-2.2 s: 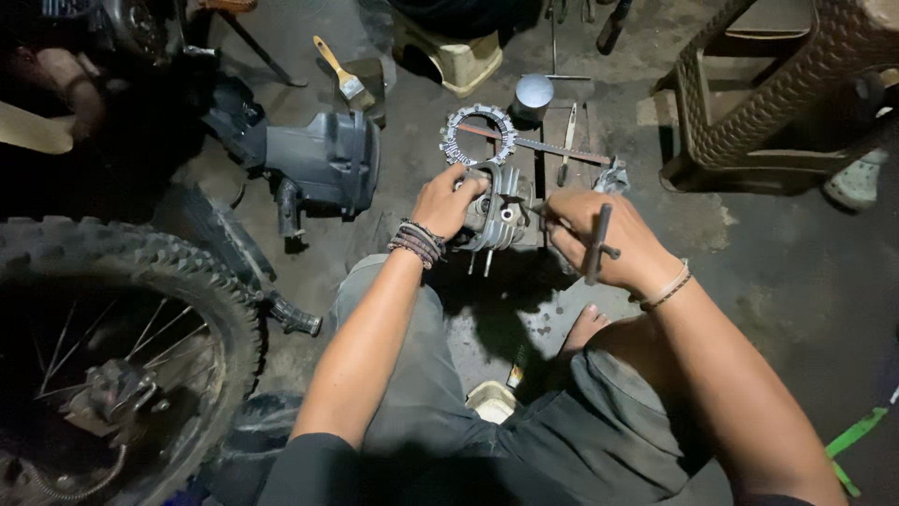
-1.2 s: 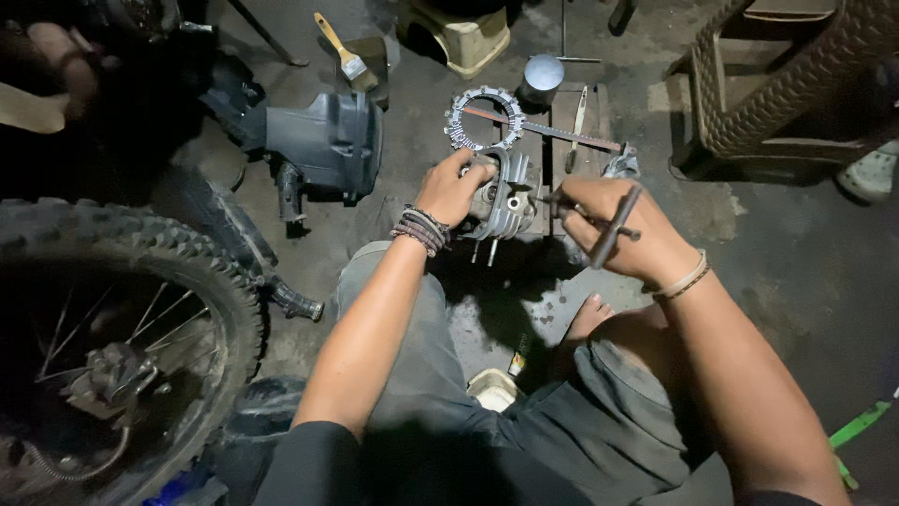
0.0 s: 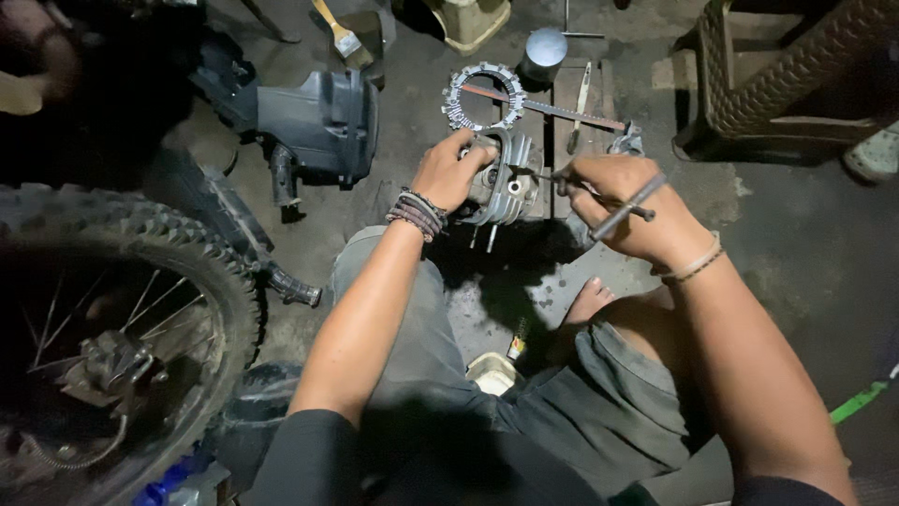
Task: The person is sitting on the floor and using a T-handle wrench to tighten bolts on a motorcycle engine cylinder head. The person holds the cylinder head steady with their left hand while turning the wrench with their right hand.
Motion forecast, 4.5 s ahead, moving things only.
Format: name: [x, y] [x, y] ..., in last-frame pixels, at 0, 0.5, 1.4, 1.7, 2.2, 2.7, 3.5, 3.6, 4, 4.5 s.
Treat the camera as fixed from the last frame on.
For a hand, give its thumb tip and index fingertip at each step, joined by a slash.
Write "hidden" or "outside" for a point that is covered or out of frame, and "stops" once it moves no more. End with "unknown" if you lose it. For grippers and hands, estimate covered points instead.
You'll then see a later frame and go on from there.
T-handle wrench: [603, 198] [612, 202] [604, 203] [603, 202] [605, 198] [594, 213] [591, 227] stops
left hand: [490, 153]/[480, 160] [488, 152]/[479, 155] [490, 152]/[482, 154] [491, 153]/[483, 153] [491, 154]/[482, 158] [494, 149]/[484, 155] [493, 147]/[481, 150] [497, 151]/[479, 153] [504, 155]/[483, 154] [510, 156]/[486, 157]
right hand: [571, 184]/[579, 196] [580, 193]/[583, 201] [576, 197]/[577, 202] [574, 191]/[575, 201] [579, 193]/[582, 199] [570, 203]/[574, 215] [570, 214]/[579, 218] [564, 219]/[574, 224] [572, 218]/[576, 218] [576, 216]/[574, 212]

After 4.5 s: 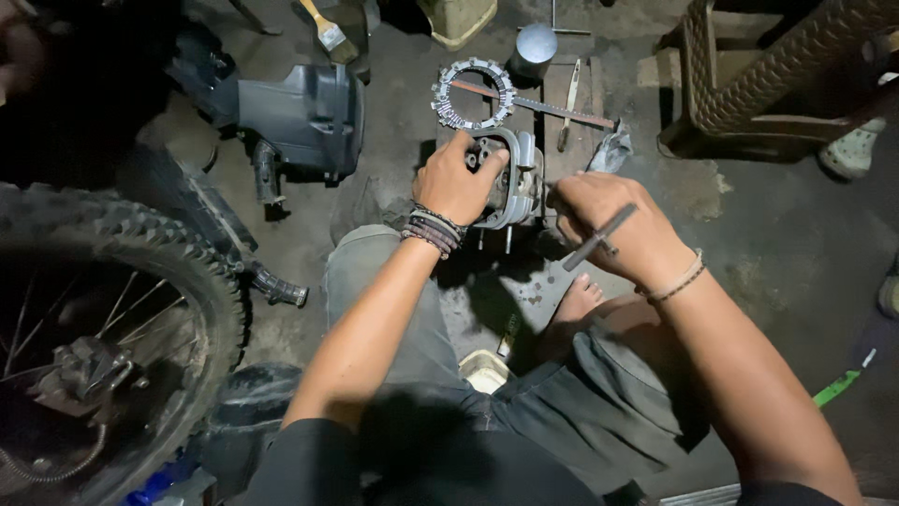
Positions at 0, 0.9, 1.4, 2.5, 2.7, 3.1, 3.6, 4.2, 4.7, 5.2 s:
finned metal cylinder head: [503, 180] [488, 174] [482, 176] [467, 173] [460, 168] [454, 164] [456, 167] [461, 168] [471, 171] [478, 176]
T-handle wrench: [584, 229] [641, 160] [603, 164] [586, 178] [548, 188] [537, 181] [534, 186] [563, 161] [571, 166] [596, 175]
left hand: [504, 154]/[479, 155] [477, 142]/[466, 149] [479, 139]/[471, 149] [452, 136]/[459, 140] [436, 122]/[445, 125] [429, 118]/[438, 123] [438, 121]/[447, 126] [443, 120]/[452, 124] [455, 133]/[465, 138] [459, 135]/[471, 144]
right hand: [570, 215]/[569, 211] [585, 156]/[577, 166] [564, 158]/[557, 165] [546, 167]/[541, 181] [514, 178]/[514, 189] [510, 168]/[509, 181] [505, 174]/[505, 183] [530, 152]/[521, 161] [541, 158]/[529, 160] [559, 171]/[555, 179]

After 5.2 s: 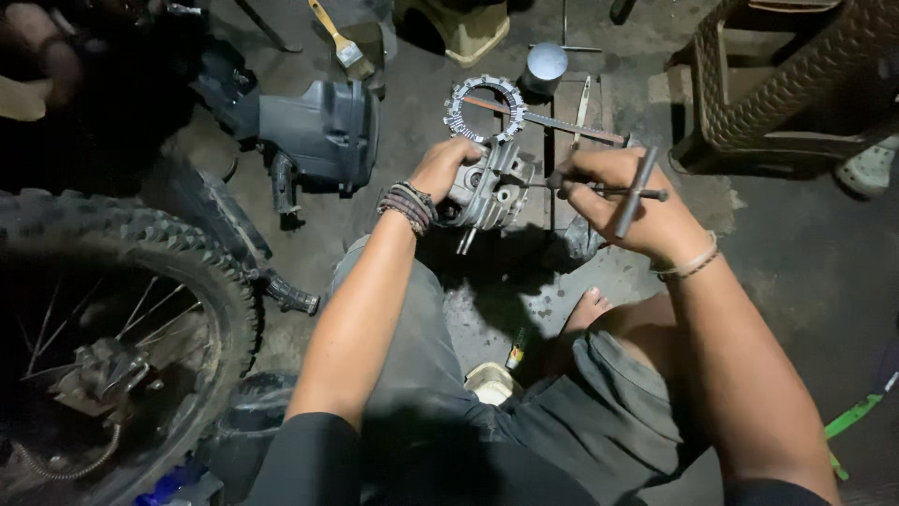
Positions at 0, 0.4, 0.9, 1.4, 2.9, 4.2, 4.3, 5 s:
T-handle wrench: [604, 188] [614, 200] [615, 214] [613, 217] [609, 209] [595, 209] [590, 209] [606, 209]
left hand: [470, 148]/[482, 157] [483, 152]/[489, 160] [497, 160]/[489, 172] [493, 160]/[491, 170] [474, 154]/[483, 164] stops
right hand: [568, 183]/[564, 192] [582, 193]/[570, 198] [581, 205]/[573, 214] [576, 212]/[574, 220] [571, 198]/[563, 203] [557, 196]/[548, 203] [554, 200]/[548, 207] [571, 199]/[565, 211]

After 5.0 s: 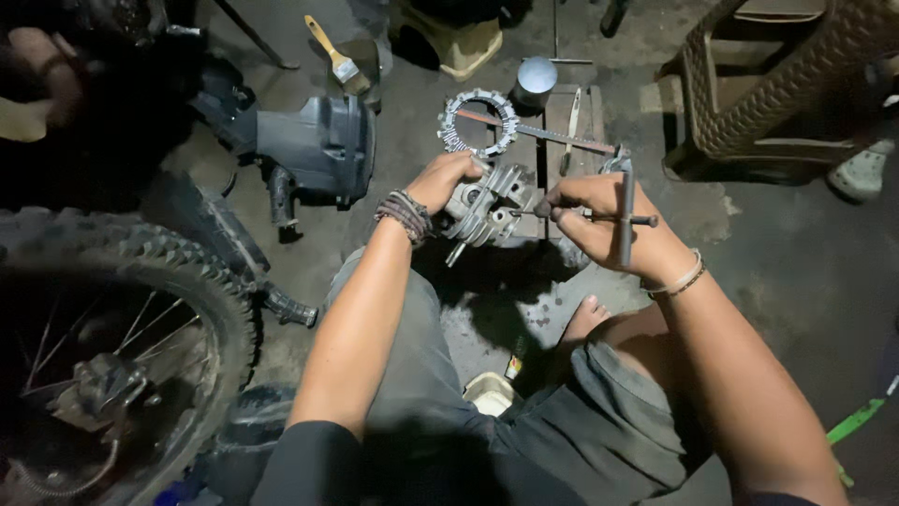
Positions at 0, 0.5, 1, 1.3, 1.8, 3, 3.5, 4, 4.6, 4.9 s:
T-handle wrench: [594, 216] [590, 217] [586, 220] [591, 219] [588, 220] [585, 227] [607, 228] [602, 244] [613, 248] [592, 267]
left hand: [473, 168]/[478, 179] [473, 169]/[477, 179] [473, 168]/[481, 177] [475, 167]/[481, 178] [474, 166]/[480, 177] [479, 164]/[485, 177] [479, 166]/[486, 178] [504, 181]/[501, 186] [500, 176]/[500, 183] [496, 171]/[496, 176]
right hand: [560, 207]/[555, 219] [552, 208]/[551, 220] [547, 216]/[545, 222] [547, 202]/[539, 215] [545, 210]/[540, 220] [557, 215]/[556, 226] [564, 218]/[559, 228] [572, 231]/[567, 240] [575, 234]/[573, 245] [556, 254]/[558, 260]

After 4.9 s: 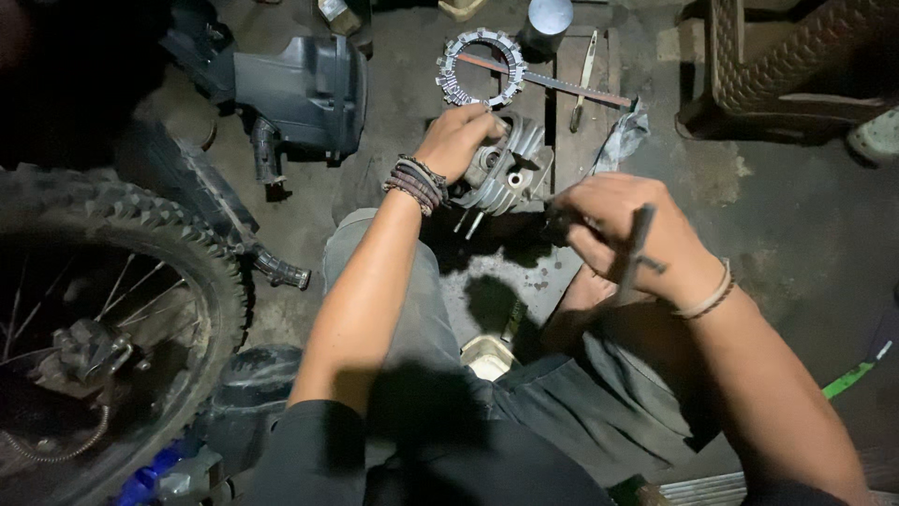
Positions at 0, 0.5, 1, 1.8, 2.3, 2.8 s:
finned metal cylinder head: [503, 167] [493, 158] [484, 151] [493, 156] stops
T-handle wrench: [607, 239] [609, 230] [586, 252] [567, 261] [564, 264] [558, 256]
left hand: [500, 127]/[500, 133] [478, 117]/[485, 127] [465, 115]/[470, 119] [465, 122]/[467, 128] [467, 120]/[471, 122] [470, 118]/[465, 121]
right hand: [567, 224]/[569, 231] [573, 219]/[564, 224] [560, 237]/[559, 220] [551, 234]/[545, 230] stops

